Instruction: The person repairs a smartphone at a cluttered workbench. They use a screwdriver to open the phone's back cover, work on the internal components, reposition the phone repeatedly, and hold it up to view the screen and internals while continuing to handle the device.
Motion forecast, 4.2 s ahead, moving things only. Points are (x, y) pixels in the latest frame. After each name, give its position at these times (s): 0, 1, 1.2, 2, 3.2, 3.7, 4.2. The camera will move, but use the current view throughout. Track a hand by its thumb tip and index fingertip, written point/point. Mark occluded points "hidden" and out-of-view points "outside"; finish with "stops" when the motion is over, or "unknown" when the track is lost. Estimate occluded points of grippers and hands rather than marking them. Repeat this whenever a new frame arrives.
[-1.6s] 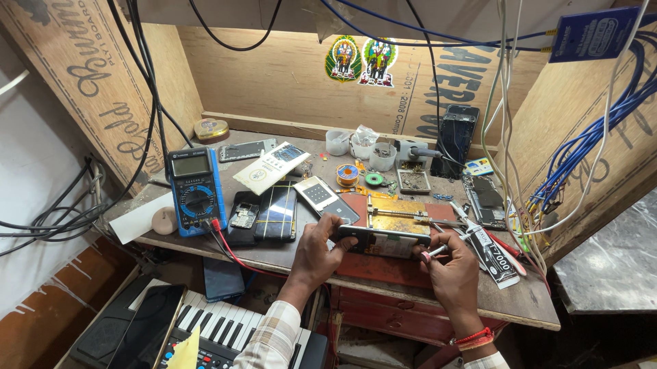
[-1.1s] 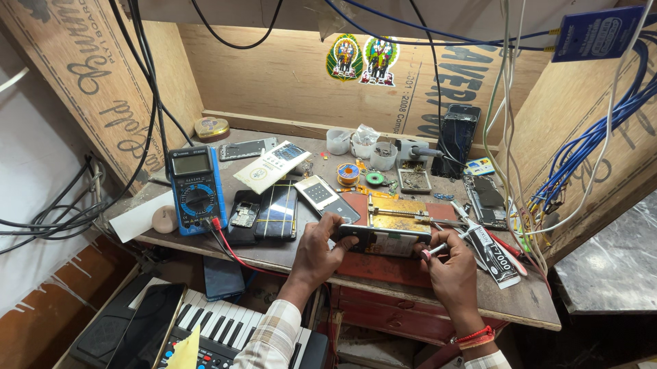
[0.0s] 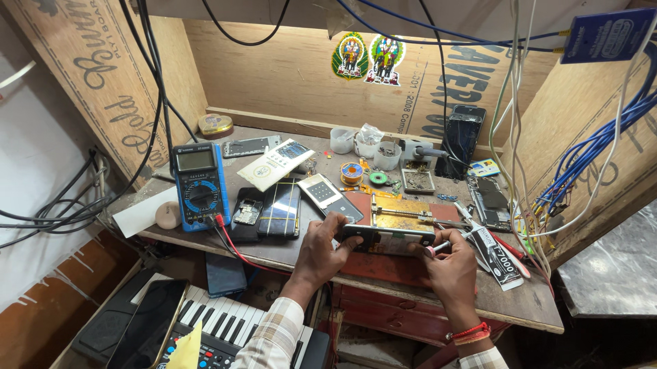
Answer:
small silver screwdriver with pink cap: (441, 246) (445, 251) (445, 257) (447, 263) (443, 260) stops
left hand: (362, 243)/(346, 226) (360, 242)/(347, 228) (357, 243)/(343, 235) (342, 243)/(334, 240) (382, 250)/(372, 235) (391, 257)/(378, 228) (391, 256)/(376, 233)
right hand: (415, 244)/(430, 246) (436, 250)/(434, 235) (438, 256)/(434, 245) (431, 259)/(432, 250) stops

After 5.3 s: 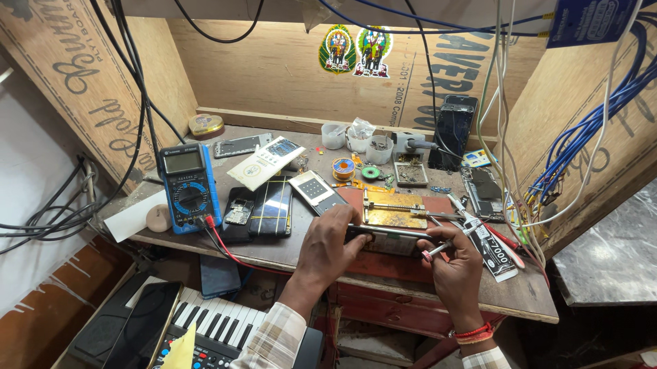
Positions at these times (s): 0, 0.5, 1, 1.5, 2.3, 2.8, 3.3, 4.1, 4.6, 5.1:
black smartphone with open back: (390, 241) (390, 241) (388, 241) (387, 241) (383, 242) (384, 243) (383, 245) (380, 243) stops
small silver screwdriver with pink cap: (439, 249) (439, 248) (437, 248) (436, 246) (437, 252) (437, 252) (437, 256) (440, 262) stops
left hand: (368, 237)/(354, 224) (369, 236)/(355, 218) (375, 244)/(354, 218) (374, 244)/(351, 221) (366, 238)/(333, 225) (369, 242)/(332, 223) (358, 245)/(339, 233) (355, 250)/(325, 241) (356, 250)/(325, 242) (351, 244)/(323, 234)
right hand: (428, 247)/(429, 231) (428, 248)/(428, 232) (423, 243)/(425, 229) (425, 241)/(424, 228) (422, 244)/(426, 231) (427, 250)/(425, 233) (428, 254)/(427, 240) (427, 259)/(428, 250) stops

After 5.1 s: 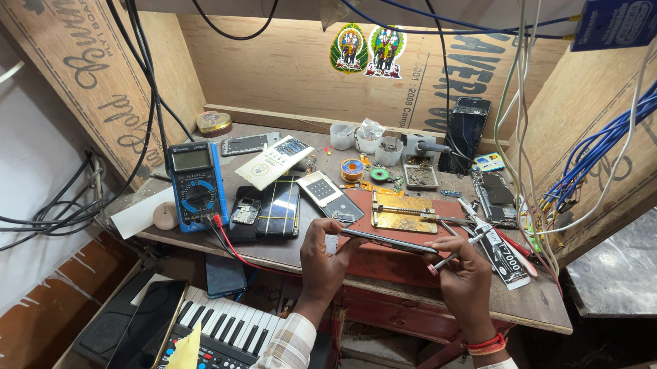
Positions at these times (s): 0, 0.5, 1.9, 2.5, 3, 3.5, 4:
black smartphone with open back: (389, 242) (387, 248) (393, 254) (414, 258) (417, 252) (418, 249) (418, 238)
small silver screwdriver with pink cap: (447, 260) (446, 258) (452, 248) (454, 244) (453, 242) (452, 241) (447, 249)
left hand: (364, 239)/(337, 229) (365, 235)/(342, 226) (377, 254)/(373, 228) (405, 277)/(395, 256) (410, 268)/(392, 258) (397, 252)/(387, 253) (410, 235)/(399, 236)
right hand: (432, 256)/(434, 248) (434, 254)/(436, 240) (442, 233)/(437, 228) (441, 229)/(438, 228) (439, 227)/(436, 227) (440, 225)/(436, 226) (435, 244)/(436, 228)

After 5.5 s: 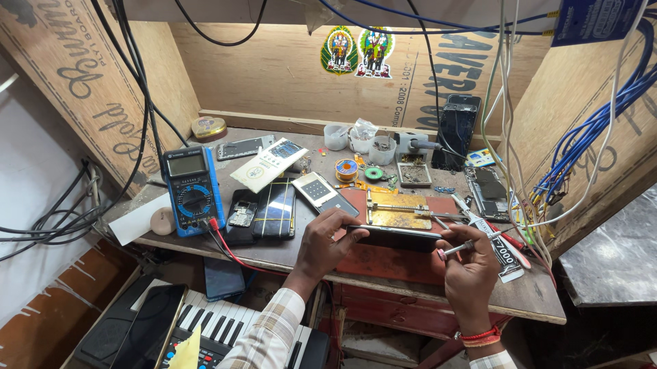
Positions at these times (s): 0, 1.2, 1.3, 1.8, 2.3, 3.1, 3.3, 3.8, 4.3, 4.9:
black smartphone with open back: (394, 238) (388, 236) (388, 236) (392, 239) (394, 240) (404, 244) (403, 246) (413, 246) (405, 237) (404, 241)
small silver screwdriver with pink cap: (457, 248) (443, 248) (441, 248) (444, 254) (445, 258) (443, 258) (440, 259) (436, 259) (445, 260) (441, 263)
left hand: (367, 233)/(357, 225) (360, 227)/(349, 221) (360, 228)/(349, 220) (362, 229)/(352, 222) (362, 231)/(352, 222) (393, 243)/(385, 235) (390, 240)/(382, 237) (407, 246)/(406, 244) (408, 243)/(403, 232) (407, 246)/(403, 230)
right hand: (445, 245)/(452, 228) (428, 244)/(435, 222) (428, 244)/(431, 225) (431, 250)/(429, 241) (431, 255)/(430, 248) (435, 262)/(428, 244) (427, 260)/(424, 244) (416, 257)/(418, 242) (433, 251)/(431, 239) (422, 255)/(425, 239)

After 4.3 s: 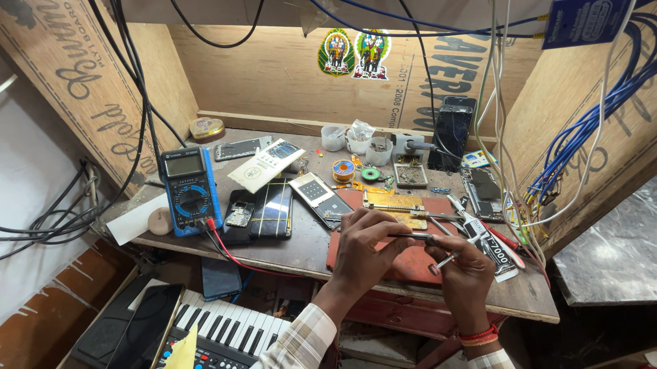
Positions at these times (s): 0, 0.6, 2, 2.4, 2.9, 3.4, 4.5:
black smartphone with open back: (409, 237) (407, 241) (386, 239) (384, 239) (384, 238) (384, 238) (414, 248)
small silver screwdriver with pink cap: (448, 260) (444, 263) (441, 252) (447, 251) (441, 249) (440, 251) (434, 261)
left hand: (412, 243)/(407, 232) (411, 245)/(407, 230) (346, 233)/(345, 227) (345, 236)/(345, 230) (344, 234)/(343, 227) (343, 235)/(342, 228) (389, 254)/(384, 254)
right hand: (436, 251)/(434, 239) (425, 255)/(428, 239) (429, 251)/(427, 230) (430, 243)/(438, 227) (425, 237)/(427, 226) (424, 240)/(426, 229) (419, 255)/(416, 241)

